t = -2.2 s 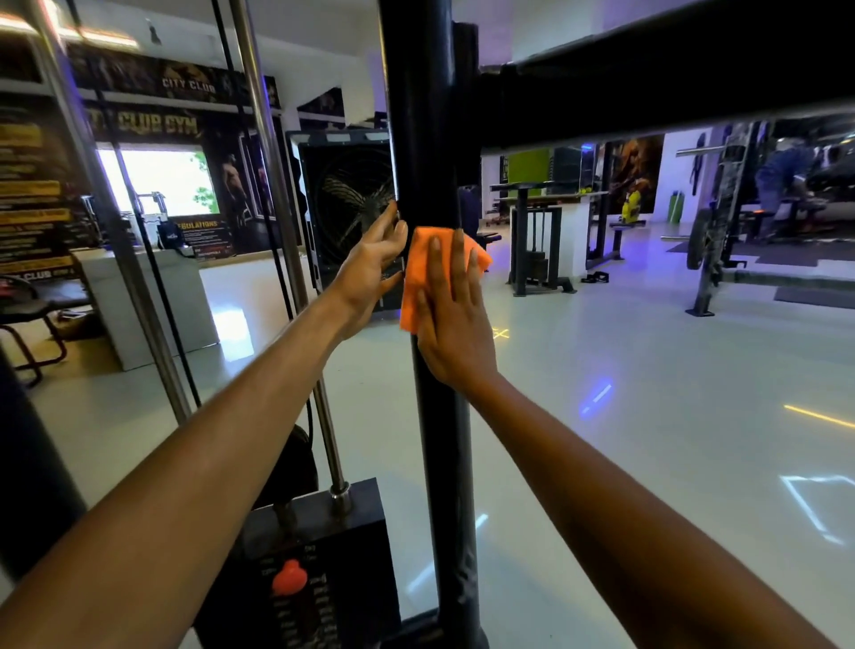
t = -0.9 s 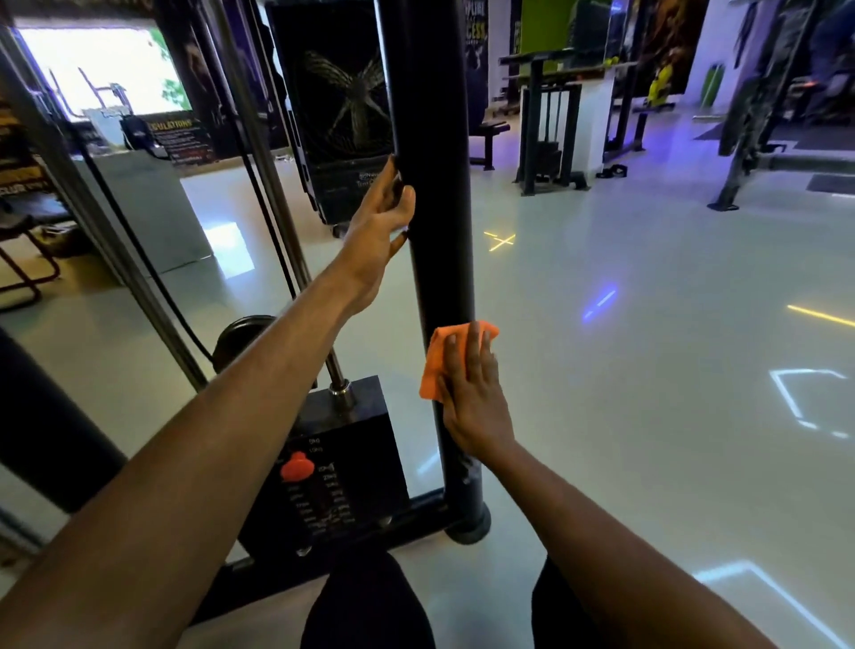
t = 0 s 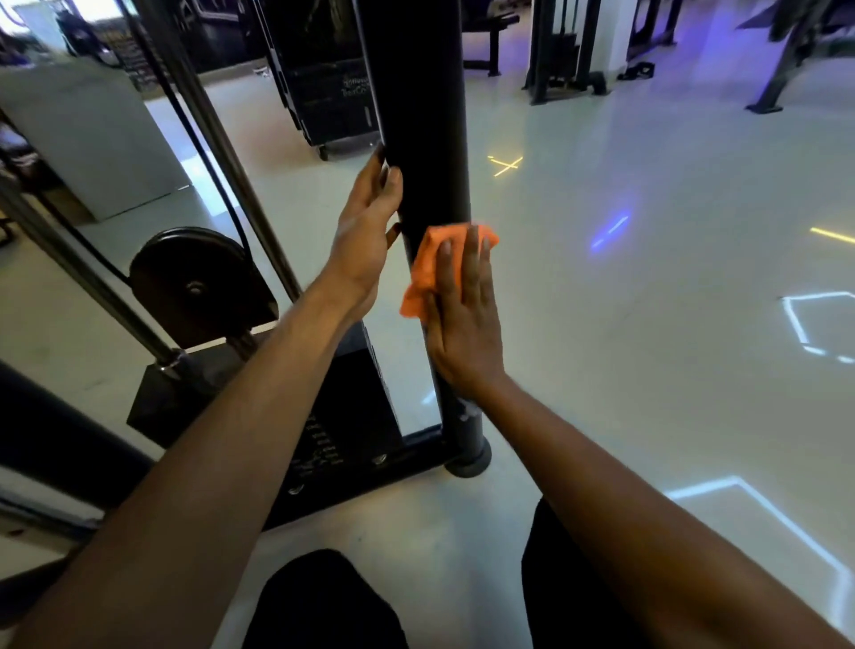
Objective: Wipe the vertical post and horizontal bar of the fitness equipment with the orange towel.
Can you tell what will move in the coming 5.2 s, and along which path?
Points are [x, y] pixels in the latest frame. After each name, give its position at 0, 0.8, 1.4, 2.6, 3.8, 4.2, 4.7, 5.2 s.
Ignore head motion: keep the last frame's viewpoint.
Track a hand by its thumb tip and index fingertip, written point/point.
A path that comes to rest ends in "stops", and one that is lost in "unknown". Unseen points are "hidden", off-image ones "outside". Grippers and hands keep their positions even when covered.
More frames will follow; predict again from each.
orange towel: [444, 265] [448, 302] [451, 322] [458, 397] [455, 383] [456, 408] [461, 410] [465, 424]
left hand: [396, 176]/[392, 149] [414, 258]/[410, 231] [416, 290]/[414, 263] [426, 330]/[419, 301] [416, 346]/[430, 328] [426, 355]/[433, 335] [425, 370]/[440, 353] [433, 387]/[444, 369]
right hand: [429, 297]/[463, 241] [441, 313]/[472, 267] [438, 349]/[462, 306] [447, 410]/[472, 375] [447, 392]/[473, 357] [447, 423]/[465, 385] [450, 426]/[469, 391] [454, 437]/[474, 403]

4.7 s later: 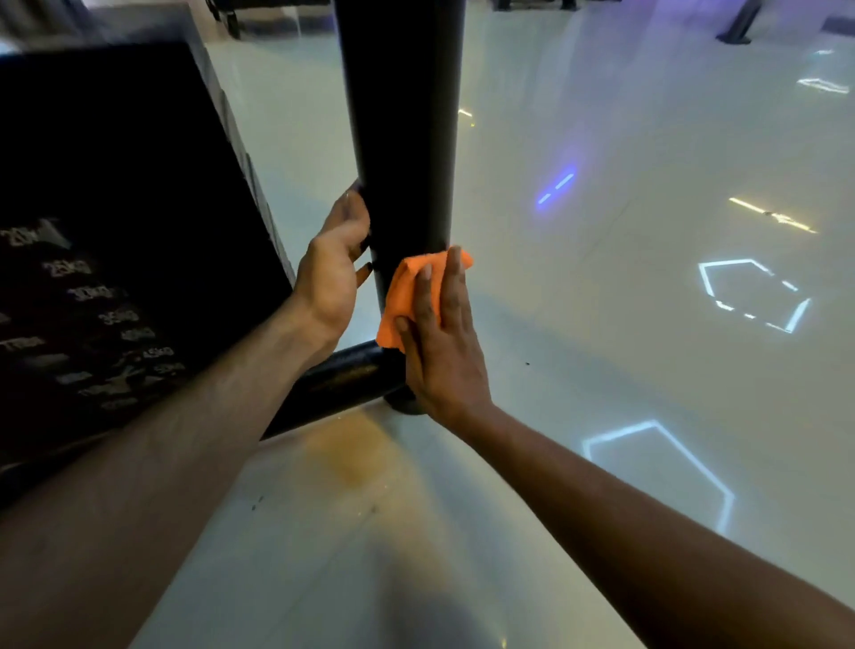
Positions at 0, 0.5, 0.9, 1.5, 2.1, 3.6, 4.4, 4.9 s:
orange towel: [419, 292] [423, 319] [415, 351] [418, 333] [427, 279] [418, 359] [419, 361] [431, 359]
left hand: [357, 206]/[385, 178] [370, 247]/[392, 221] [366, 257]/[389, 238] [373, 265]/[386, 248] [370, 273]/[388, 248] [391, 314]/[385, 291] [392, 316]/[384, 295] [391, 322]/[389, 298]
right hand: [399, 319]/[434, 257] [405, 342]/[440, 284] [403, 371]/[434, 321] [409, 347]/[441, 293] [424, 290]/[464, 246] [409, 353]/[453, 330] [402, 358]/[449, 335] [414, 391]/[437, 334]

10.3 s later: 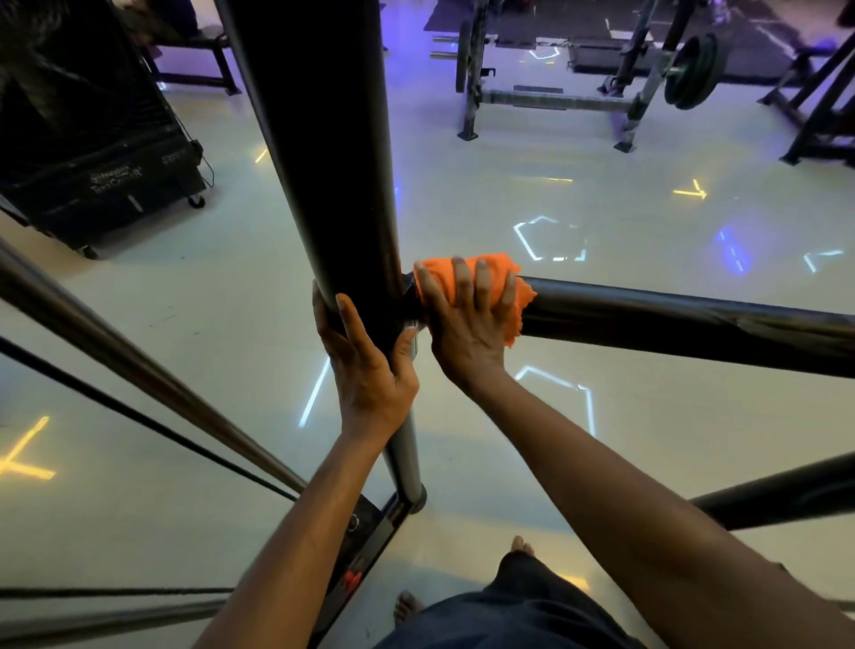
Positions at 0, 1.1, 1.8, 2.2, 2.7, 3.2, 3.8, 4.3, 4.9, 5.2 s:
orange towel: [474, 293] [501, 296] [576, 303] [607, 315] [624, 311] [601, 311] [563, 315] [597, 317] [724, 325] [680, 318]
left hand: [409, 325]/[334, 290] [408, 349]/[343, 313] [484, 305]/[474, 271] [494, 296]/[488, 268] [502, 296]/[502, 274] [492, 294]/[506, 271] [485, 295]/[498, 269] [518, 305]/[523, 273] [576, 311]/[578, 282] [586, 302]/[595, 285]
right hand: [443, 310]/[433, 262] [473, 310]/[469, 267] [529, 302]/[532, 264] [565, 323]/[572, 281] [578, 307]/[586, 276] [554, 305]/[571, 276] [511, 322]/[536, 283] [556, 327]/[572, 288] [682, 323]/[697, 291] [630, 325]/[643, 287]

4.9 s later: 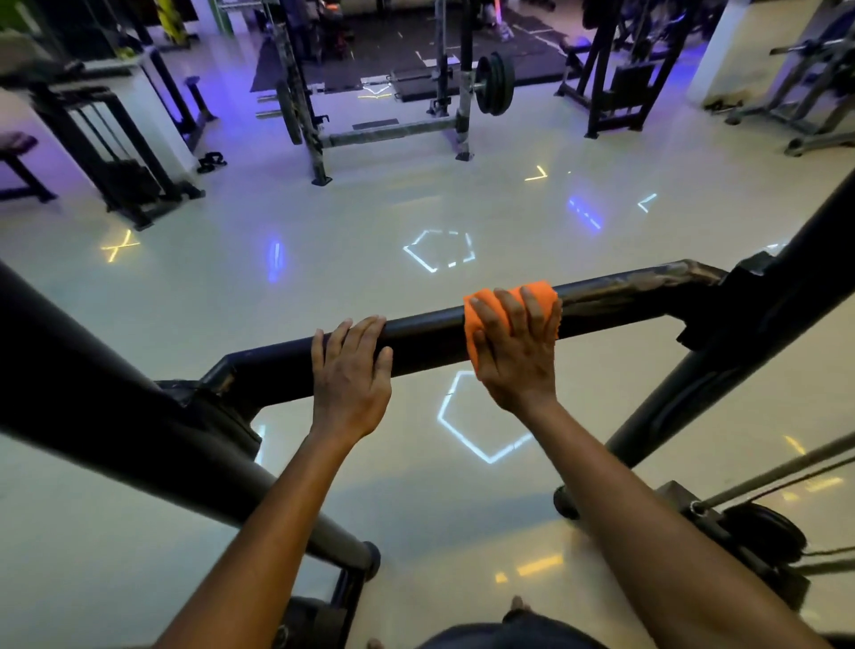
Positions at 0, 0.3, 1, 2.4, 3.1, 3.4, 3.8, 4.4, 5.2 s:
orange towel: [512, 318] [476, 324] [482, 318] [507, 322] [559, 310] [528, 313] [534, 309] [565, 300] [564, 310]
left hand: [382, 350]/[380, 321] [388, 339]/[396, 318] [358, 342]/[363, 323] [412, 354]/[402, 318] [457, 339]/[448, 308] [457, 340]/[449, 310] [471, 332]/[464, 300] [454, 330]/[449, 304] [493, 319]/[494, 299]
right hand: [480, 328]/[482, 296] [439, 344]/[436, 307] [438, 333]/[436, 303] [470, 330]/[476, 297] [530, 331]/[525, 295] [489, 334]/[485, 299] [494, 326]/[488, 296] [526, 299]/[519, 287] [536, 334]/[533, 296]

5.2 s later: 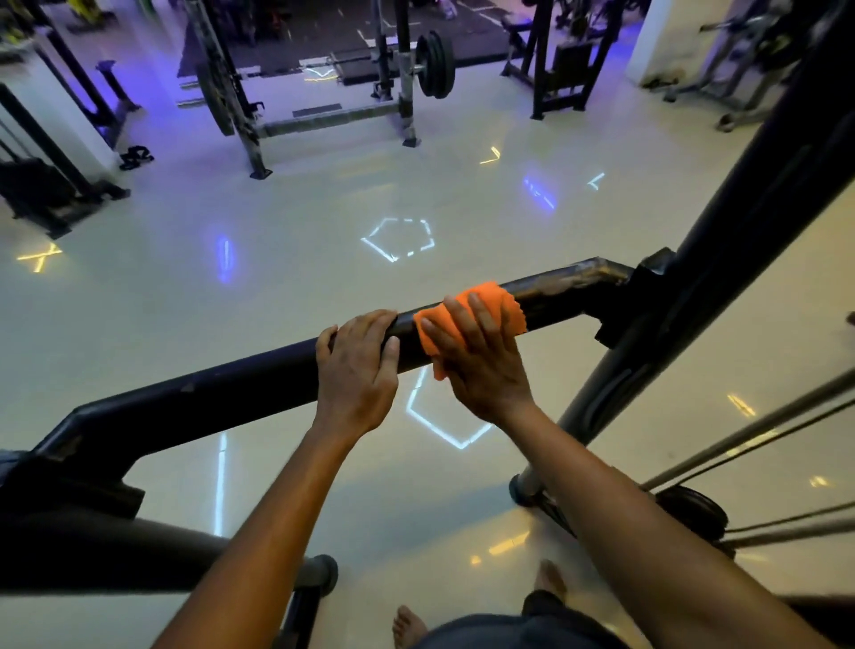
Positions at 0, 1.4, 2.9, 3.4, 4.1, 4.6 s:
orange towel: [469, 322] [586, 281] [601, 282] [602, 289] [609, 298] [604, 286]
left hand: [389, 341]/[393, 317] [495, 312]/[492, 290] [519, 297]/[517, 280] [537, 302]/[533, 270] [547, 299]/[541, 266] [553, 306]/[570, 268]
right hand: [444, 349]/[435, 311] [566, 287]/[565, 258] [575, 285]/[592, 254] [576, 303]/[594, 262] [586, 315]/[601, 272] [584, 298]/[598, 260]

